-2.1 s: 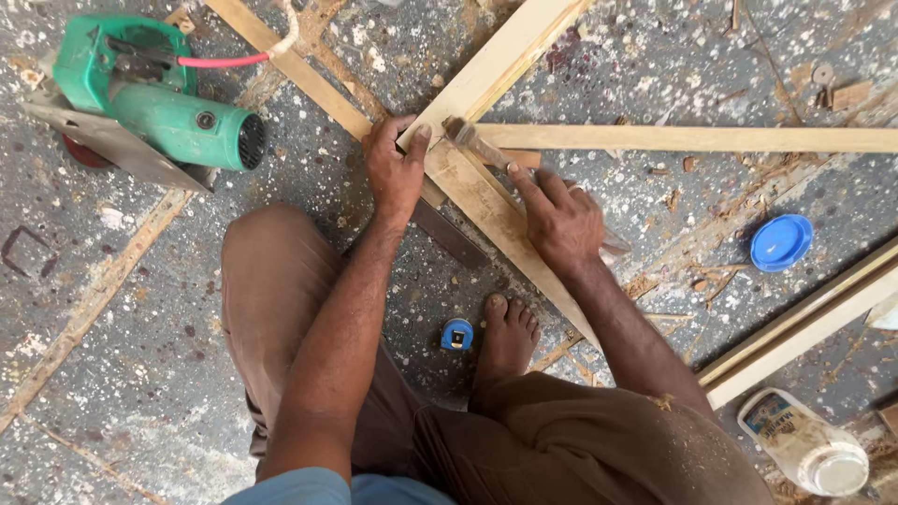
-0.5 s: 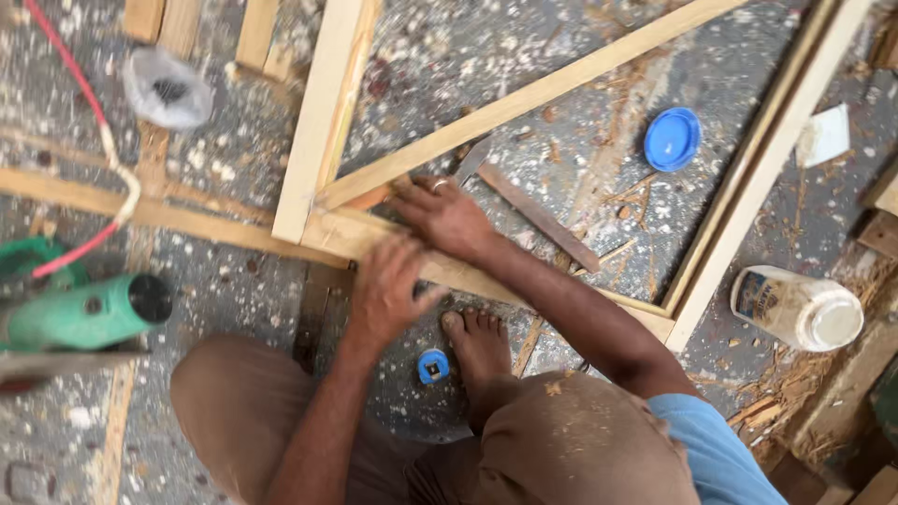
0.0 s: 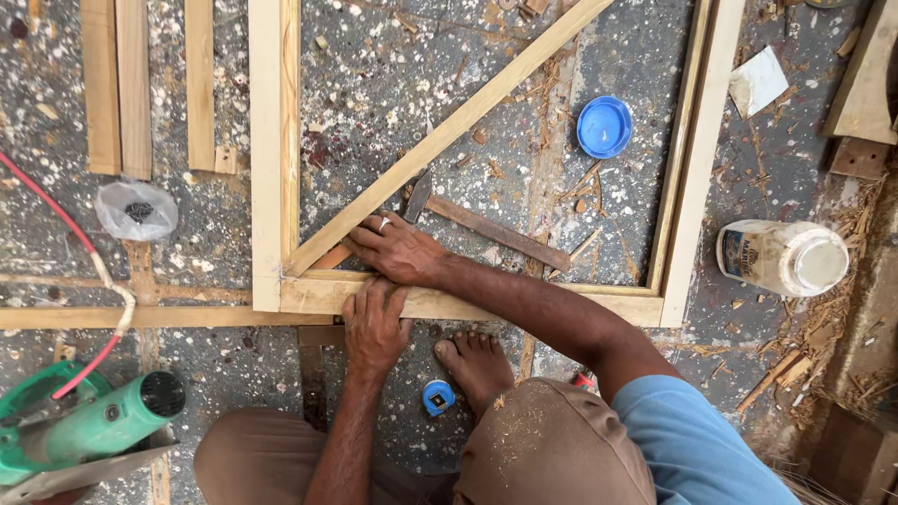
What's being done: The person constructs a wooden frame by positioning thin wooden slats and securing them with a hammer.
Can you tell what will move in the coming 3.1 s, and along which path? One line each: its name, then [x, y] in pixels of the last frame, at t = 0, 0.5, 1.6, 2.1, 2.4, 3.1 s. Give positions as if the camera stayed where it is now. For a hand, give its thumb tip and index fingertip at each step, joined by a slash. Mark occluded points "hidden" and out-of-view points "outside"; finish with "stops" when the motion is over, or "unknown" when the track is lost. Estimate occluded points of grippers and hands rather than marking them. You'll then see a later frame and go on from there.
hammer with wooden handle: [484, 227] [484, 227] [484, 227] [484, 227] [478, 212] [561, 180]
small reddish wooden block: [334, 255] [406, 209] [501, 194] [500, 196] [498, 205] [587, 179]
clear plastic bag of nails: [136, 210] [136, 210] [136, 210] [136, 210] [136, 210] [131, 240]
left hand: [404, 316]/[404, 284] [396, 321]/[390, 296] [390, 288]/[379, 251] [340, 271]/[302, 248] [201, 225]/[96, 219] [139, 262]/[133, 266]
right hand: [372, 262]/[345, 239] [454, 217]/[445, 195] [522, 218]/[536, 206] [525, 219]/[535, 195] [514, 228]/[527, 200] [579, 222]/[602, 203]

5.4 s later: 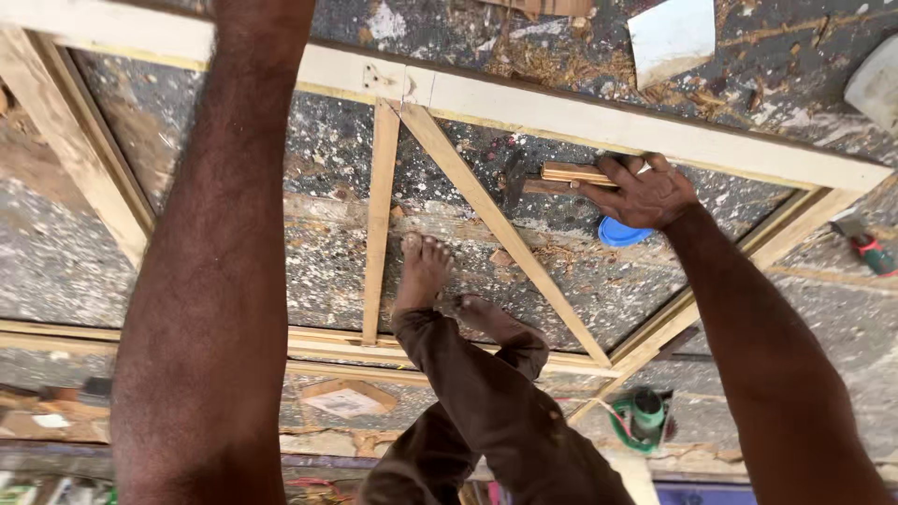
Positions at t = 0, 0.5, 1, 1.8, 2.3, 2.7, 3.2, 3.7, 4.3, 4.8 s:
hammer with wooden handle: [564, 188] [565, 178] [556, 191] [584, 158] [575, 175] [601, 187] stops
small reddish wooden block: [578, 173] [589, 144] [579, 163] [577, 156] [614, 194] [545, 215] [510, 170] [612, 207] [490, 164] [486, 163]
wooden frame with diagonal brace: [379, 224] [379, 224] [379, 224] [379, 224] [379, 224] [383, 230] [383, 221] [375, 186] [390, 227] [394, 227]
right hand: [608, 183]/[593, 162] [653, 145]/[627, 136] [626, 199]/[583, 189] [570, 175]/[567, 145] [614, 188]/[626, 171] [552, 213]/[569, 188] [510, 172]/[543, 144] [588, 199]/[611, 177] [489, 167]/[504, 139] [501, 171]/[519, 152]

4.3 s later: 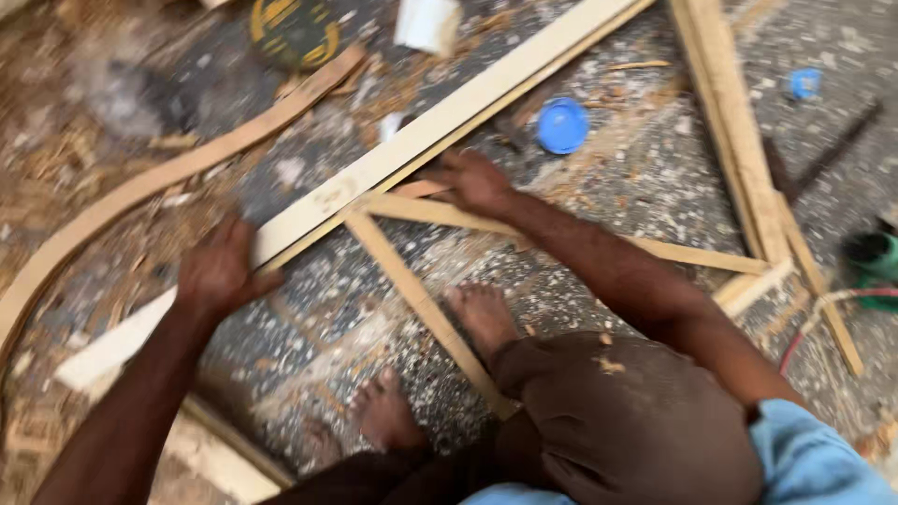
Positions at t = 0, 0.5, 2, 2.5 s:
hammer with wooden handle: [508, 129] [508, 129] [533, 74] [520, 148]
left hand: [281, 278]/[248, 233] [284, 278]/[254, 237] [273, 288]/[238, 253] [278, 284]/[246, 247]
right hand: [437, 200]/[425, 176] [445, 193]/[441, 172] [500, 139]/[513, 112] [485, 180]/[490, 171]

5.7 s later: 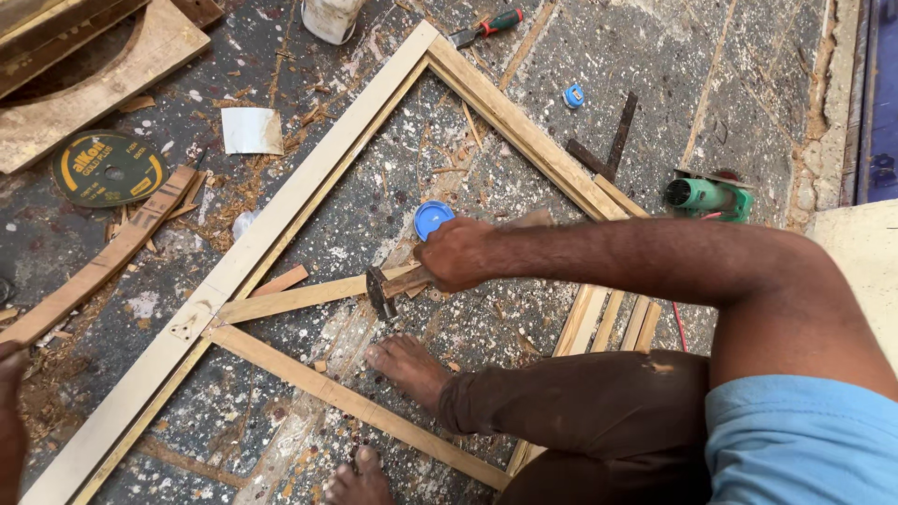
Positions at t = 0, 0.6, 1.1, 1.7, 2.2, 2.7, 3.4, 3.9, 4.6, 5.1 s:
hammer with wooden handle: [438, 267] [410, 345] [405, 349] [406, 352] [408, 354] [409, 356] [409, 354] [411, 355] [308, 303] [295, 310]
left hand: [62, 397]/[56, 387] [209, 322]/[198, 314] [218, 318]/[215, 313] [222, 313]/[218, 312] [229, 318]/[226, 319] [227, 319]/[228, 322] [224, 322]/[230, 323] [229, 316]/[231, 318] [232, 316]/[208, 311] [231, 315]/[208, 309]
right hand: [439, 272]/[442, 258] [428, 359]/[427, 340] [422, 363]/[422, 340] [428, 364]/[419, 346] [426, 362]/[417, 347] [428, 362]/[419, 348] [427, 363]/[419, 348] [432, 366]/[417, 347] [325, 324]/[314, 290] [317, 332]/[298, 303]

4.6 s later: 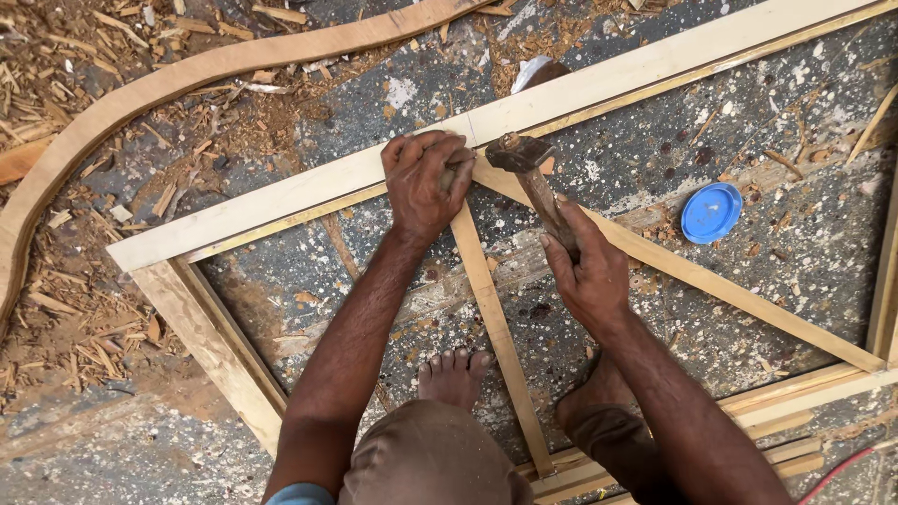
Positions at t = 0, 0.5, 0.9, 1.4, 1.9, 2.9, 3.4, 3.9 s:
hammer with wooden handle: [547, 208] [530, 205] [528, 195] [558, 203] [558, 221] [524, 197] [548, 231] [518, 202]
left hand: [467, 158]/[457, 140] [468, 158]/[459, 140] [469, 156]/[459, 136] [463, 159]/[431, 113] [462, 175]/[427, 125] [462, 177]/[427, 124] [462, 177]/[428, 126] [461, 171]/[426, 117]
right hand: [545, 240]/[565, 200] [531, 240]/[542, 201] [534, 232]/[545, 198] [548, 239]/[573, 208] [540, 246]/[561, 222] [524, 231]/[538, 203] [530, 245]/[548, 222] [526, 237]/[535, 209]

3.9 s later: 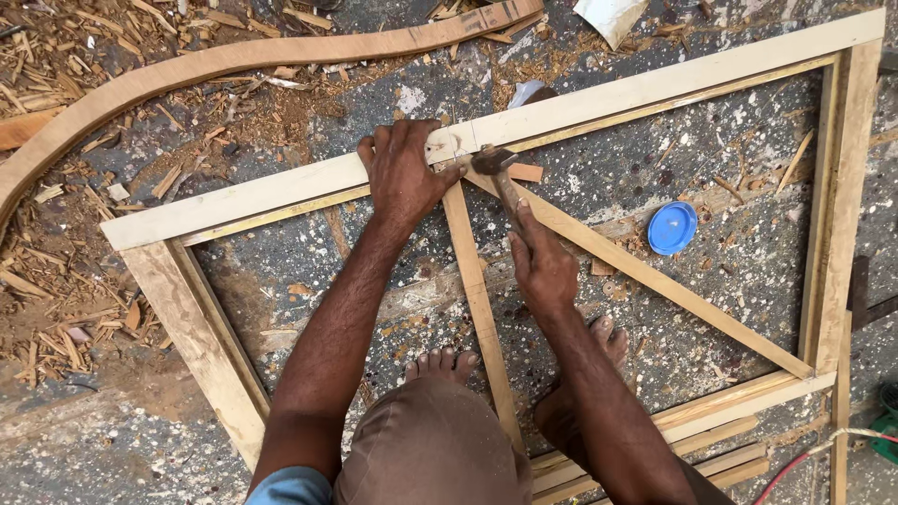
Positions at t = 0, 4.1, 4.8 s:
hammer with wooden handle: [514, 208] [544, 300] [545, 301]
right hand: [519, 240]/[529, 214] [545, 309]/[541, 285] [545, 308]/[541, 284]

